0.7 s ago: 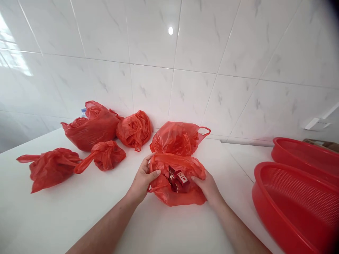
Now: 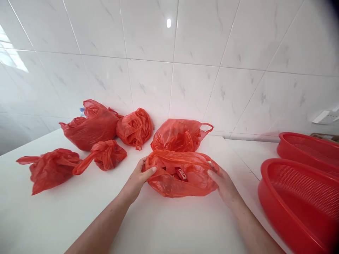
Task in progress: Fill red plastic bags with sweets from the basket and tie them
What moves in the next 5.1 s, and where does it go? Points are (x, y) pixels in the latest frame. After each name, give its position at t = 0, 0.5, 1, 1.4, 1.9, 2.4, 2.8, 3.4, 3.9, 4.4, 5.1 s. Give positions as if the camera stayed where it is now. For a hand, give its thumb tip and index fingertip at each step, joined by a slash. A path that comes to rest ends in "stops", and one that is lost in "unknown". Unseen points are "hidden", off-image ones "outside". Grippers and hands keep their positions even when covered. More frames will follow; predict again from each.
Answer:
red plastic bag: (181, 175) (186, 184) (188, 186) (187, 185) (183, 185) (185, 186) (186, 190) (186, 190) (185, 189) (187, 188) (186, 186)
left hand: (155, 167)/(154, 156) (158, 188)/(162, 160) (157, 188)/(162, 160) (157, 187)/(162, 160) (156, 181)/(157, 158) (155, 188)/(161, 162) (154, 192)/(164, 166) (155, 192)/(164, 166) (154, 191)/(163, 165) (155, 191)/(164, 165) (154, 196)/(167, 168)
right hand: (208, 168)/(204, 162) (188, 187)/(179, 177) (193, 189)/(185, 178) (187, 183)/(188, 172) (204, 175)/(212, 160) (185, 190)/(180, 179) (185, 190)/(183, 179) (185, 192)/(183, 182) (192, 183)/(189, 171) (174, 195)/(175, 182) (175, 191)/(177, 181)

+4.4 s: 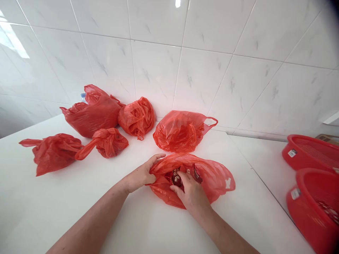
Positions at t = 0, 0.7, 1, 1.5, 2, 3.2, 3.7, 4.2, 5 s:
red plastic bag: (189, 179) (188, 178) (187, 178) (187, 180) (183, 171) (194, 169) (192, 170) (184, 176) (179, 176)
left hand: (156, 181)/(167, 156) (155, 185)/(169, 159) (154, 185)/(171, 163) (153, 183)/(168, 161) (154, 174)/(162, 151) (138, 150)/(142, 139) (150, 161)/(152, 148) (168, 179)/(172, 159) (161, 175)/(168, 160)
right hand: (174, 186)/(176, 174) (175, 181)/(178, 172) (181, 182)/(179, 172) (188, 174)/(183, 168) (195, 176)/(188, 165) (230, 166)/(234, 145) (224, 169)/(212, 157) (197, 184)/(195, 162) (207, 181)/(201, 151)

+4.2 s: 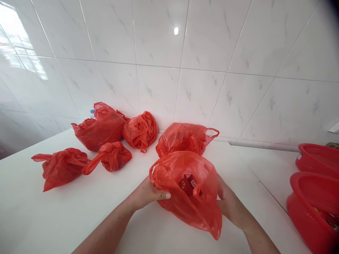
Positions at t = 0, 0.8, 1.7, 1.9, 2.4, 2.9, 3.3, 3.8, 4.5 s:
red plastic bag: (188, 190) (183, 190) (185, 217) (179, 221) (181, 227) (188, 220) (188, 218) (188, 211) (187, 200)
left hand: (171, 194)/(175, 172) (164, 190)/(171, 173) (167, 177)/(169, 188) (177, 189)/(179, 193) (181, 197)/(181, 190) (183, 201)/(190, 196) (176, 193)/(179, 197) (180, 195)/(176, 200) (172, 188)/(171, 189)
right hand: (202, 200)/(198, 175) (211, 197)/(203, 164) (207, 184)/(191, 189) (186, 201)/(175, 190) (175, 199)/(178, 195) (186, 192)/(186, 194) (195, 189)/(195, 199) (197, 195)/(192, 184) (210, 179)/(203, 174)

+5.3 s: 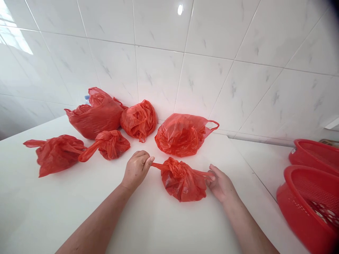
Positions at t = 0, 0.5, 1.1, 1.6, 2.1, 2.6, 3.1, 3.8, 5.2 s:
red plastic bag: (183, 181) (183, 181) (184, 182) (178, 195) (133, 163) (107, 159) (102, 169) stops
left hand: (153, 158)/(148, 168) (151, 157)/(147, 167) (152, 158)/(148, 169) (179, 194)/(180, 170) (127, 160)/(129, 155) (105, 157)/(111, 144) (154, 157)/(155, 149) (171, 168)/(166, 148) (171, 146)/(176, 133)
right hand: (210, 164)/(215, 173) (209, 164)/(213, 173) (209, 166)/(213, 174) (188, 181)/(184, 175) (194, 173)/(188, 172) (194, 167)/(196, 160) (188, 161)/(187, 149) (191, 154)/(196, 143) (237, 175)/(240, 183)

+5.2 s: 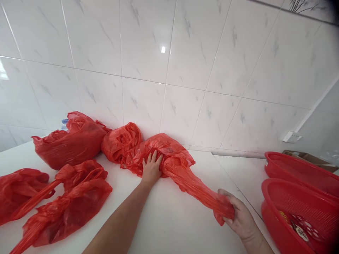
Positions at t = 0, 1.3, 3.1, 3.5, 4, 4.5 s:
red plastic bag: (199, 189) (190, 211) (182, 210) (170, 220) (172, 222) (172, 217)
left hand: (158, 169)/(162, 155) (164, 189)/(162, 193) (186, 227)/(188, 224) (145, 223)/(155, 215) outside (165, 226)/(172, 222)
right hand: (222, 197)/(226, 207) (201, 202)/(195, 194) unknown

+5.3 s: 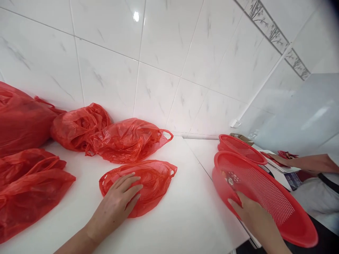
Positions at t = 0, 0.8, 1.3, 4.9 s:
red plastic bag: (140, 186) (141, 186) (142, 186) (135, 191)
red plastic basket: (262, 198) (249, 191) (253, 193) (214, 198)
handful of wrapped sweets: (231, 179) (231, 179) (231, 179) (194, 157)
left hand: (137, 195)/(142, 189) (136, 194)/(141, 190) (136, 194)/(141, 188) (101, 176)/(104, 172)
right hand: (234, 197)/(235, 192) (236, 222)/(223, 208) (234, 229)/(219, 211) (191, 165)/(183, 157)

